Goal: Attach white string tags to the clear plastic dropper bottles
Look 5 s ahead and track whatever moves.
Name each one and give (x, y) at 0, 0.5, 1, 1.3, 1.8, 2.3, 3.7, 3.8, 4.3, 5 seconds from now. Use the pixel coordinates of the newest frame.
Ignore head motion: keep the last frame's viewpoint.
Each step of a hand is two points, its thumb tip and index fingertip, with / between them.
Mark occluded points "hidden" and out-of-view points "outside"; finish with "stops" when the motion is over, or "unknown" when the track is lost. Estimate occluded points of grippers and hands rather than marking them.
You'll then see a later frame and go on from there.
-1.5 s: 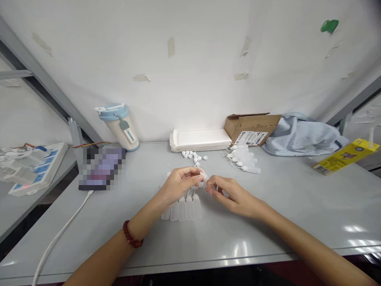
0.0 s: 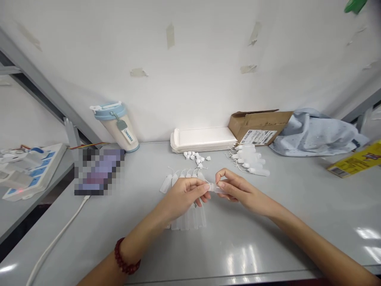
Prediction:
left hand: (210, 184)/(210, 197) (216, 193)/(214, 194) (213, 186)/(209, 204) (213, 193)/(211, 195) (213, 189)/(211, 203) (214, 189)/(215, 198) (213, 186)/(211, 196) (213, 185)/(209, 200) (213, 190)/(211, 202) (214, 188)/(209, 202)
right hand: (219, 182)/(218, 187) (217, 191)/(219, 191) (217, 192)/(217, 189) (216, 189)/(216, 189) (216, 190)/(216, 190) (218, 188)/(219, 188) (219, 185)/(225, 188) (219, 186)/(224, 189) (216, 191)/(217, 190) (217, 189)/(217, 191)

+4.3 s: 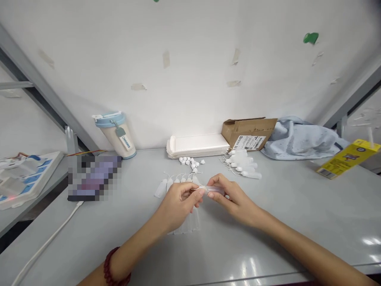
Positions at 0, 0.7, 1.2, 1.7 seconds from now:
left hand: (205, 190)/(204, 202) (206, 188)/(202, 202) (203, 187)/(202, 195) (207, 187)/(205, 199)
right hand: (208, 191)/(210, 191) (209, 189)/(210, 192) (210, 178)/(215, 187) (210, 175)/(221, 184)

